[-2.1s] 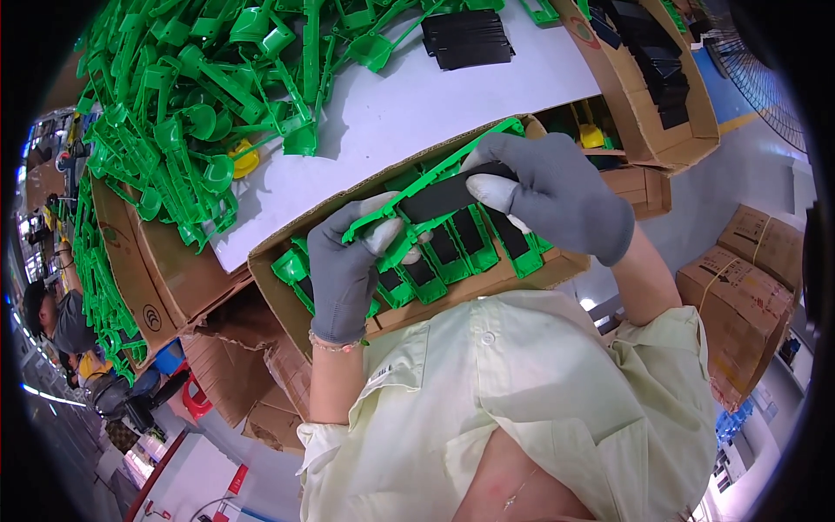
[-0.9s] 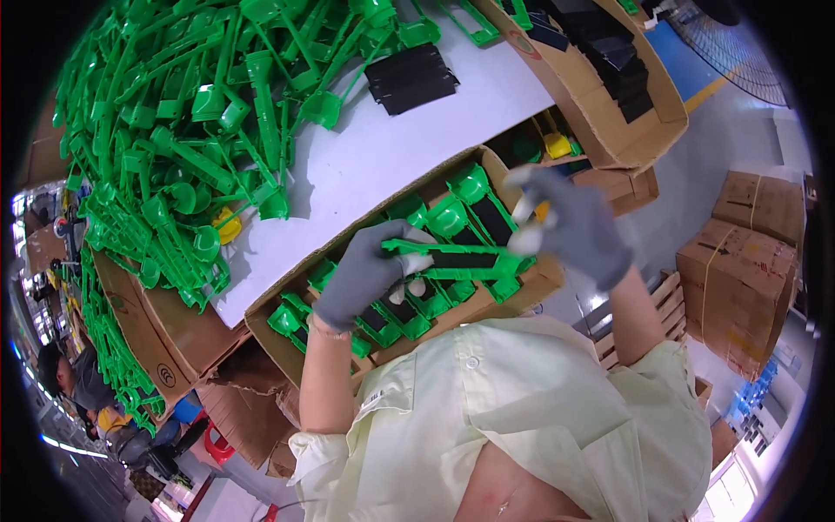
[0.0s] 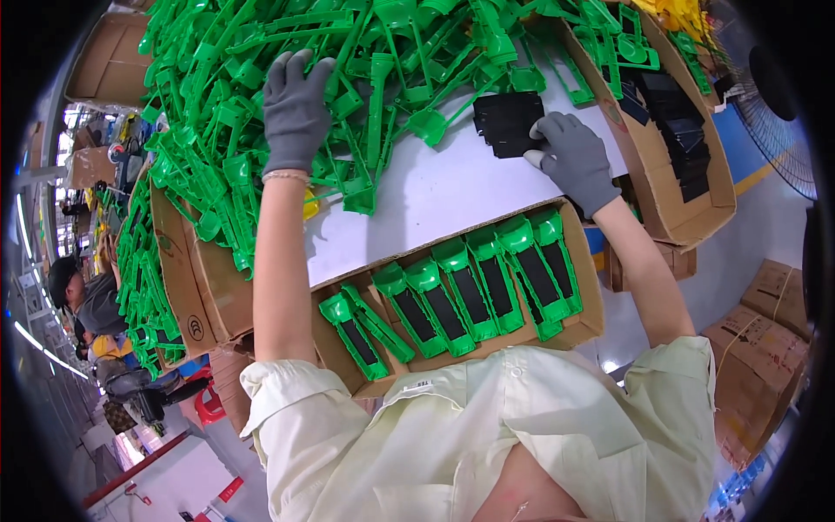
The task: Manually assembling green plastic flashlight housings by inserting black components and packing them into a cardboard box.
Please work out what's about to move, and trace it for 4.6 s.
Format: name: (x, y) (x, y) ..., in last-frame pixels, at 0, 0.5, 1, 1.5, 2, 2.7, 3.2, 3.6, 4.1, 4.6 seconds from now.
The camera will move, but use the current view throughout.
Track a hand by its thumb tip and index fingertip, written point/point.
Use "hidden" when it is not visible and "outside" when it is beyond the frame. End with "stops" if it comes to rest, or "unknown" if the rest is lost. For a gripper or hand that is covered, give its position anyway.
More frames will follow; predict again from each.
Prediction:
green plastic housing: (317, 68) (355, 177) (470, 251) (468, 262) (478, 307) (481, 291) stops
black rectangular strip: (515, 146) (541, 146) (494, 248) (497, 253) (487, 308) (486, 292) stops
green plastic housing: hidden hidden hidden hidden hidden (252, 183) (246, 203) (262, 189) (452, 264) (475, 256)
black rectangular strip: hidden hidden hidden hidden hidden (520, 150) (511, 158) (544, 171) (496, 267) (508, 267)
left hand: (307, 94)/(328, 59) (321, 209)/(319, 189) (433, 263)/(442, 246) (465, 271)/(465, 249) (459, 303)/(459, 290) (244, 181)/(246, 138) (235, 202)/(225, 172) (248, 198)/(235, 171) (421, 273)/(424, 245) (441, 281)/(446, 259)
right hand: (535, 151)/(541, 134) (557, 157)/(554, 144) (518, 245)/(520, 230) (514, 253)/(535, 224) (530, 306)/(534, 288) (556, 148)/(559, 132) (519, 156)/(512, 138) (533, 159)/(537, 141) (521, 273)/(516, 248) (526, 267)/(519, 256)

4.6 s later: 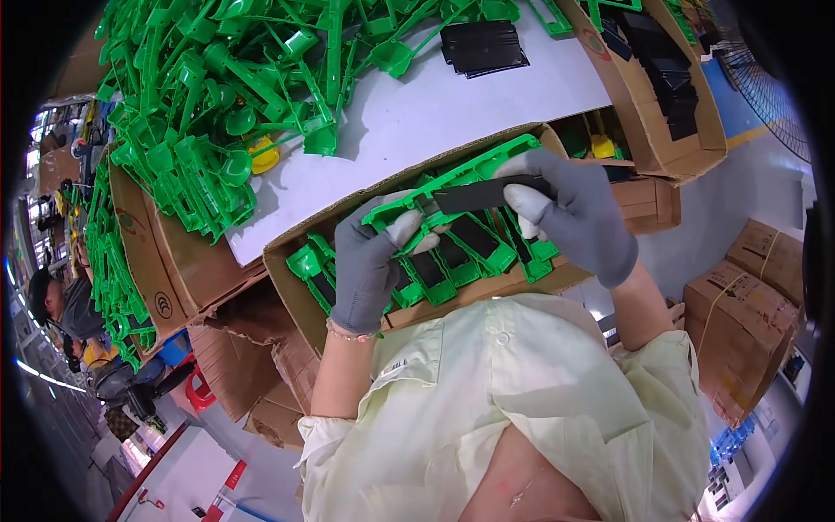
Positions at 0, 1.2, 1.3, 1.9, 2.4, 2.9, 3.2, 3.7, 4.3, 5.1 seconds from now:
green plastic housing: (450, 189) (459, 256) (458, 266) (454, 225) stops
black rectangular strip: (488, 194) (467, 256) (466, 267) (461, 234) stops
green plastic housing: hidden hidden hidden hidden (288, 76) (289, 156) (299, 168) (294, 194) (304, 198) (419, 267)
black rectangular strip: hidden hidden hidden hidden hidden (472, 73) (515, 62) (519, 135) (506, 189) (441, 247)
left hand: (413, 217)/(417, 193) (438, 261)/(440, 244) (437, 269)/(438, 251) (314, 131)/(298, 121) (275, 77)/(263, 46) (273, 151)/(249, 87) (256, 168)/(249, 149) (256, 219)/(249, 180) (275, 228)/(277, 206) (407, 282)/(408, 267)
right hand: (510, 192)/(500, 182) (501, 244)/(505, 227) (498, 258)/(507, 245) (532, 172)/(536, 144) (514, 75)/(515, 59) (485, 77)/(480, 56) (506, 45)/(504, 28) (532, 105)/(517, 80) (534, 162)/(521, 148) (486, 261)/(477, 242)

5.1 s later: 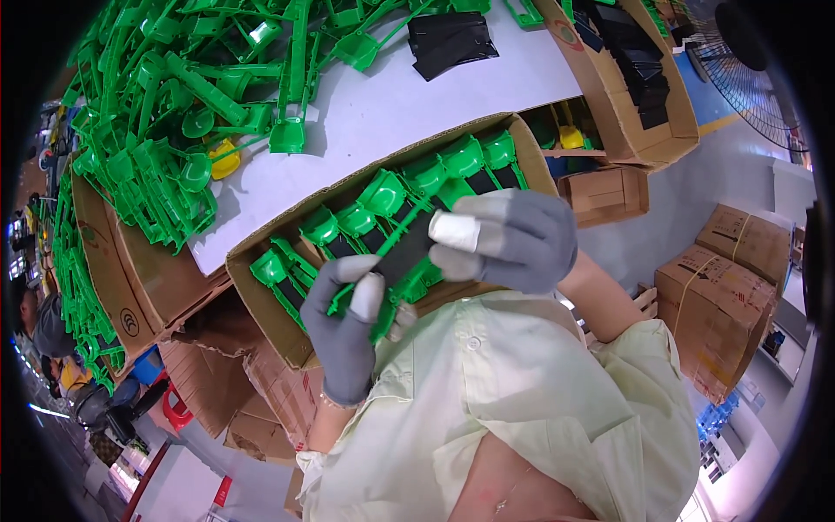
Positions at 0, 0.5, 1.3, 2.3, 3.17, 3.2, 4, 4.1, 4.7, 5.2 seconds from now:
green plastic housing: (389, 268) (396, 216) (410, 198) (473, 234) (469, 207) stops
black rectangular strip: (411, 245) (427, 233) (429, 209) (477, 237) (472, 209) stops
green plastic housing: (294, 76) (294, 76) (294, 76) (294, 76) (297, 68) (297, 77) (159, 120) (214, 110) (413, 170) (447, 243)
black rectangular strip: hidden hidden hidden hidden (445, 52) (445, 52) (452, 90) (446, 101) (446, 174) (459, 244)
left hand: (378, 284)/(378, 268) (388, 270)/(374, 229) (375, 231)/(375, 206) (445, 225)/(439, 215) (292, 142)/(277, 125) (298, 141)/(279, 124) (169, 166)/(153, 140) (200, 167)/(191, 143) (373, 210)/(380, 181) (415, 255)/(417, 231)
right hand: (460, 257)/(450, 238) (468, 206)/(452, 200) (460, 187)/(461, 181) (500, 243)/(511, 242) (431, 76)/(425, 59) (433, 78)/(428, 62) (485, 83)/(482, 75) (487, 94)/(480, 82) (473, 163)/(469, 149) (484, 236)/(489, 208)

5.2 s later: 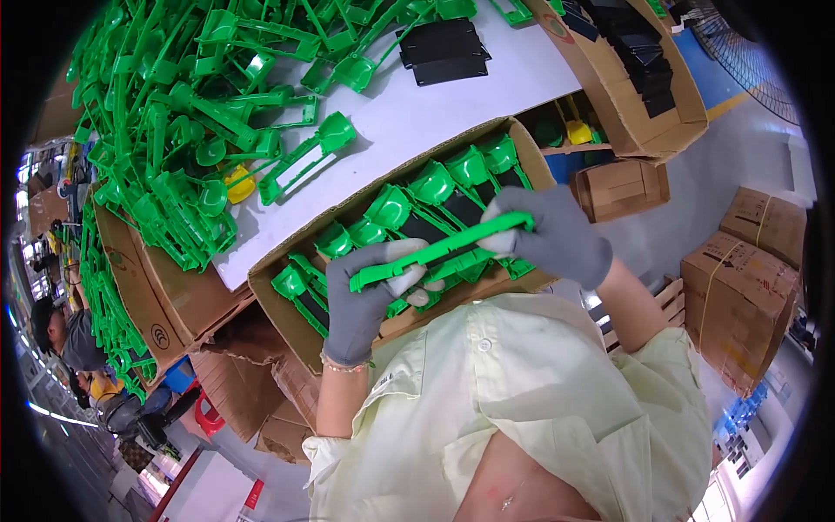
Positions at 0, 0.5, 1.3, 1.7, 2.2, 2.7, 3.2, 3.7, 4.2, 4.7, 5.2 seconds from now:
green plastic housing: (441, 256) (481, 223) (454, 239) (454, 239) (454, 239) (454, 239) (454, 239) (454, 239) (454, 239) hidden hidden
black rectangular strip: (450, 257) (492, 229) (457, 238) (457, 238) (457, 238) (457, 238) (457, 238) (457, 238) (457, 238) hidden hidden
green plastic housing: (307, 158) (307, 158) (307, 146) (293, 145) (390, 192) (401, 201) (414, 213) (471, 250) (467, 247) (473, 208) (461, 213)
black rectangular strip: hidden hidden (435, 74) (434, 83) (405, 194) (412, 203) (429, 211) (478, 251) (475, 247) (478, 221) (464, 214)
left hand: (418, 266)/(420, 242) (450, 214)/(418, 167) (313, 154)/(338, 105) (279, 196)/(265, 182) (357, 234)/(361, 204) (374, 234)/(376, 210) (402, 238)/(402, 212) (449, 245)/(443, 236) (446, 247)/(440, 236) (446, 221)/(421, 186) (362, 76)/(339, 63)
right hand: (484, 243)/(489, 215) (514, 278)/(541, 246) (439, 85)/(430, 67) (437, 92)/(433, 74) (450, 172)/(430, 159) (454, 181)/(437, 167) (461, 181)/(481, 138) (505, 252)/(517, 245) (502, 255)/(519, 246) (501, 102)/(506, 79) (428, 66)/(419, 51)

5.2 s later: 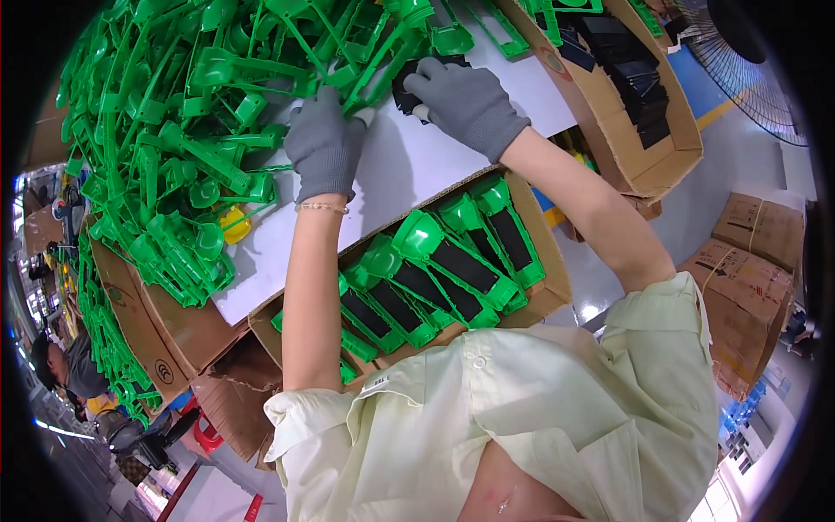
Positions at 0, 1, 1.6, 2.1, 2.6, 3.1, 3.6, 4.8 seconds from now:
green plastic housing: (365, 78) (412, 228) (406, 220) (420, 225) (420, 255) (440, 287) (489, 273) (452, 271)
black rectangular strip: (424, 99) (436, 220) (444, 214) (441, 229) (452, 255) (457, 283) (496, 275) (458, 281)
left hand: (358, 111)/(334, 97) (376, 261)/(380, 234) (375, 255)/(379, 231) (389, 261)/(391, 235) (401, 281)/(396, 253) (419, 304)/(420, 282) (472, 270)/(462, 239) (331, 7)/(264, 1)
right hand: (426, 101)/(416, 85) (468, 205)/(466, 182) (478, 198)/(471, 182) (469, 211)/(465, 195) (463, 262)/(481, 215) (497, 282)/(489, 227) (525, 291)/(537, 278) (468, 112)/(471, 87)

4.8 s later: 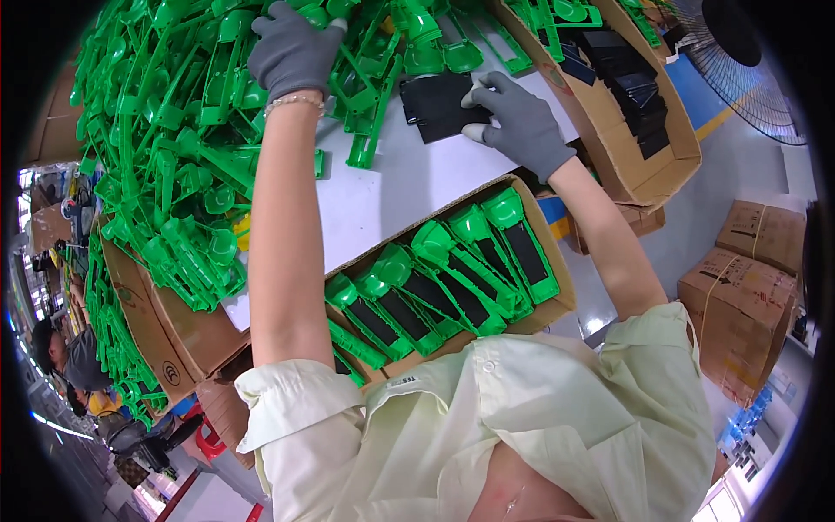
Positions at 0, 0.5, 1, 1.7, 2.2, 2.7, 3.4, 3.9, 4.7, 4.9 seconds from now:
green plastic housing: (326, 46) (305, 180) (406, 269) (447, 319) (504, 280) stops
black rectangular strip: (450, 127) (459, 112) (431, 254) (456, 313) (504, 279) (509, 285) stops
green plastic housing: hidden (289, 96) (289, 96) (289, 96) (289, 96) (289, 96) (255, 135) (382, 241) (428, 252) (431, 254)
black rectangular strip: hidden hidden hidden hidden hidden (430, 114) (494, 153) (469, 237) (456, 248) (457, 246)
left hand: (342, 25)/(278, 17) (269, 196)/(268, 175) (377, 283)/(379, 254) (421, 323)/(420, 305) (489, 252)/(480, 200) (330, 129)/(317, 116) (235, 146)/(216, 126) (346, 267)/(342, 241) (394, 276)/(398, 250) (396, 278)/(401, 250)
right hand: (472, 127)/(475, 103) (481, 128)/(487, 117) (456, 246)/(451, 228) (485, 304)/(494, 275) (539, 322)/(556, 294) (436, 121)/(432, 97) (492, 123)/(479, 121) (483, 220)/(477, 205) (474, 237)/(475, 228) (474, 234)/(478, 225)

